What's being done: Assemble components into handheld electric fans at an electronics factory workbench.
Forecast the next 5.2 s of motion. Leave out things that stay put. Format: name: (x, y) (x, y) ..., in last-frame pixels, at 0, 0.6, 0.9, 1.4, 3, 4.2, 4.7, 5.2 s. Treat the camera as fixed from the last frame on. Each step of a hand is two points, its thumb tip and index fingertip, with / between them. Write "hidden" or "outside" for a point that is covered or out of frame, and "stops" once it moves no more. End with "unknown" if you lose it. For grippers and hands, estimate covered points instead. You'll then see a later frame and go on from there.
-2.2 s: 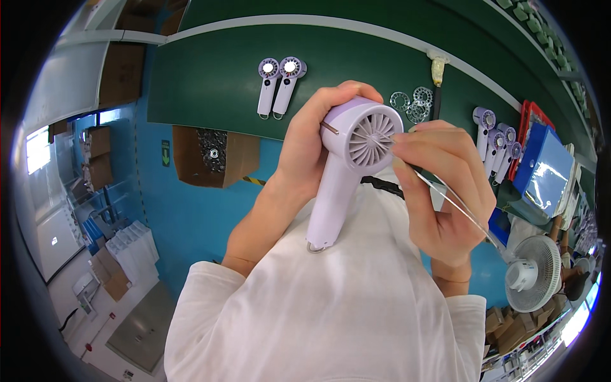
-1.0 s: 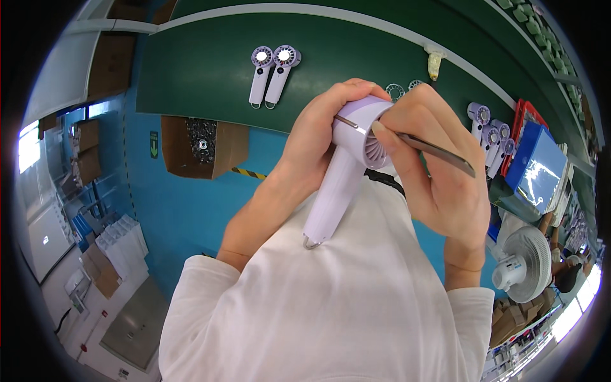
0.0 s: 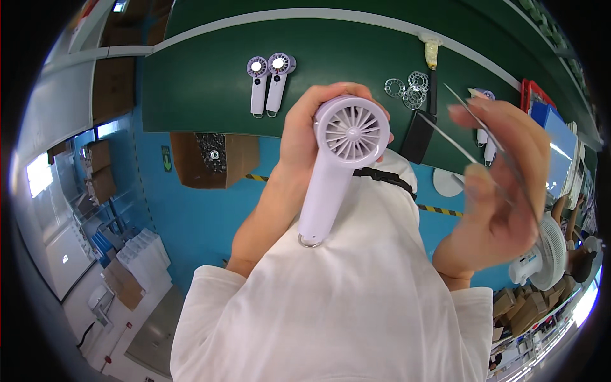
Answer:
lilac handheld fan: (337, 162) (333, 165) (326, 164) (334, 160) (338, 146) (359, 94) (335, 98) (332, 92)
metal tweezers: (482, 148) (457, 83) (433, 105) (458, 102) stops
left hand: (334, 83)/(364, 97) (324, 80)/(357, 98) (319, 80)/(350, 96) (321, 78)/(352, 92) (120, 298)/(91, 264) (332, 97)/(316, 90) (354, 101)/(327, 101) (346, 97)/(323, 96)
right hand: (466, 169)/(478, 109) (434, 78)/(443, 68) (440, 103)/(435, 103) (445, 105)/(436, 104) (314, 209)/(304, 164) (360, 99)/(351, 95) (343, 106)/(334, 102) (334, 106)/(333, 97)

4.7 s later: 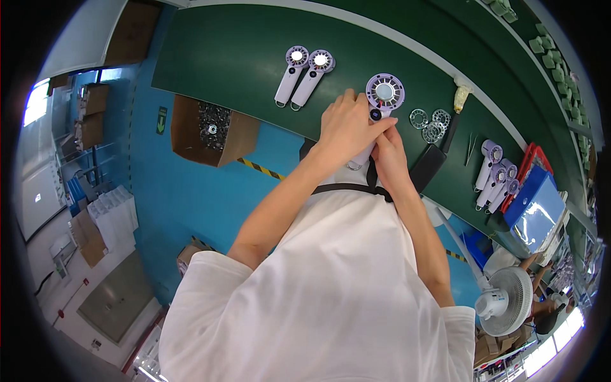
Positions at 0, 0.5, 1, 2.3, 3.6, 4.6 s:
lilac handheld fan: (376, 115) (374, 107) (346, 96) (334, 92) stops
lilac handheld fan: (487, 164) (487, 164) (487, 164) (487, 164) (477, 166) (424, 183)
left hand: (390, 123)/(363, 113) (381, 115)/(360, 106) (356, 98)/(341, 89) (314, 67)/(318, 58) (342, 82)/(340, 75) (407, 154)/(437, 137)
right hand: (375, 122)/(366, 115) (366, 120)/(365, 110) (373, 123)/(369, 124) (395, 123)/(389, 122) (468, 162)/(472, 165) (400, 186)/(391, 154)

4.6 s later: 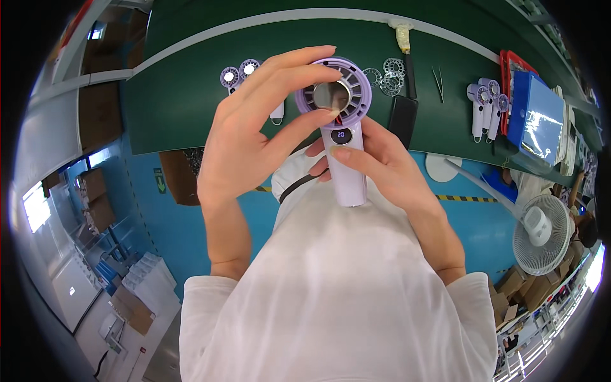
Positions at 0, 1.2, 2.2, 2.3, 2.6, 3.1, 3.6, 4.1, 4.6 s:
lilac handheld fan: (341, 132) (413, 153) (338, 125) (337, 125) (332, 126) (327, 129) (331, 122) (335, 112) (334, 96)
left hand: (321, 113)/(333, 78) outside/(128, 377) (278, 76)/(277, 67) (277, 76)/(277, 67) (288, 81)/(284, 71) (308, 99)/(320, 72) (320, 97)/(328, 69) (336, 98)/(339, 66) (338, 98)/(318, 53)
right hand: (337, 148)/(322, 121) (275, 252)/(275, 214) (341, 141)/(326, 116) (340, 141)/(325, 117) (338, 142)/(321, 117) (336, 145)/(318, 119) (338, 139)/(323, 111) (339, 130)/(326, 109) (337, 117)/(328, 96)

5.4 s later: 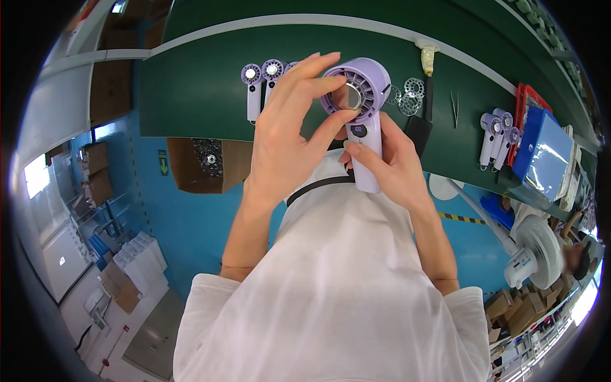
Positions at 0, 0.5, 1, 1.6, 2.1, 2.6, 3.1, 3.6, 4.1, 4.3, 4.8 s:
left hand: (344, 113)/(340, 80) (342, 115)/(338, 80) (342, 117)/(337, 81) (339, 121)/(339, 91) (352, 116)/(346, 92) (364, 107)/(360, 79) (368, 110)/(357, 59) (356, 99)/(351, 63) (357, 113)/(338, 64) (355, 117)/(334, 63) (354, 115)/(337, 68)
right hand: (349, 148)/(348, 119) (348, 152)/(347, 128) (347, 156)/(345, 132) (346, 158)/(344, 130) (352, 156)/(346, 127) (354, 140)/(351, 115) (353, 134)/(348, 112) (353, 136)/(347, 115) (354, 145)/(346, 121) (349, 149)/(346, 121) (348, 150)/(343, 124)

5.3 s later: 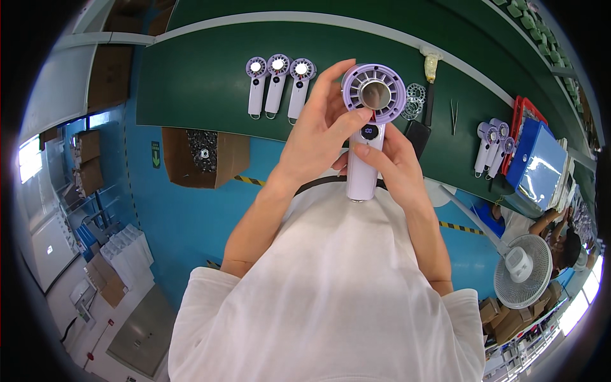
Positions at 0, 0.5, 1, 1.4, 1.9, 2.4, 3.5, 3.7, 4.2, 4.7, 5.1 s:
lilac handheld fan: (368, 130) (385, 142) (458, 123) (377, 97) (345, 83) (335, 84) (345, 82) stops
lilac handheld fan: (486, 150) (486, 150) (486, 150) (486, 150) (486, 150) (486, 150) (477, 152) (468, 148) (445, 148) (423, 140) (418, 151)
left hand: (368, 112)/(354, 66) (313, 47)/(403, 47) (314, 39)/(393, 51) (423, 180)/(426, 172) (367, 105)/(341, 95) (337, 97)/(319, 93) (348, 111)/(340, 108) (372, 106)/(363, 92) (389, 92)/(389, 87) (404, 114)/(415, 93) (399, 116)/(410, 99)
right hand: (357, 145)/(352, 121) (345, 149)/(343, 127) (341, 150)/(336, 129) (350, 134)/(341, 116) (346, 112)/(346, 90) (403, 137)/(405, 130) (465, 145)/(467, 145) (453, 140)/(452, 134) (421, 152)/(413, 128) (390, 148)/(378, 123) (385, 155)/(373, 130)

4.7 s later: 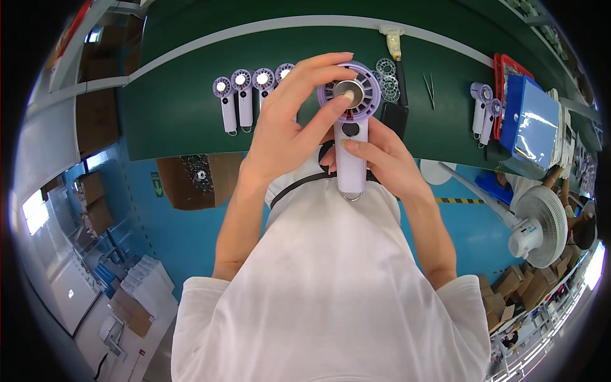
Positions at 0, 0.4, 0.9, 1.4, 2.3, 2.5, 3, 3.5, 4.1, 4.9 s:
lilac handheld fan: (350, 128) (344, 145) (342, 156) (167, 237) (254, 170) (244, 170) (225, 201) (238, 195) (247, 201) (241, 205)
left hand: (347, 103)/(352, 78) (341, 107)/(349, 86) (334, 109)/(347, 89) (328, 124)/(329, 65) (226, 61)/(331, 86) (238, 53)/(334, 84) (259, 68)/(337, 100) (276, 74)/(332, 103) (229, 77)/(322, 101) (260, 72)/(332, 105)
right hand: (346, 141)/(333, 117) (343, 149)/(330, 126) (343, 154)/(330, 134) (254, 298)/(251, 256) (315, 168)/(301, 150) (331, 151)/(357, 106) (325, 149)/(339, 88) (332, 147)/(337, 89) (318, 147)/(320, 88) (322, 152)/(327, 92)

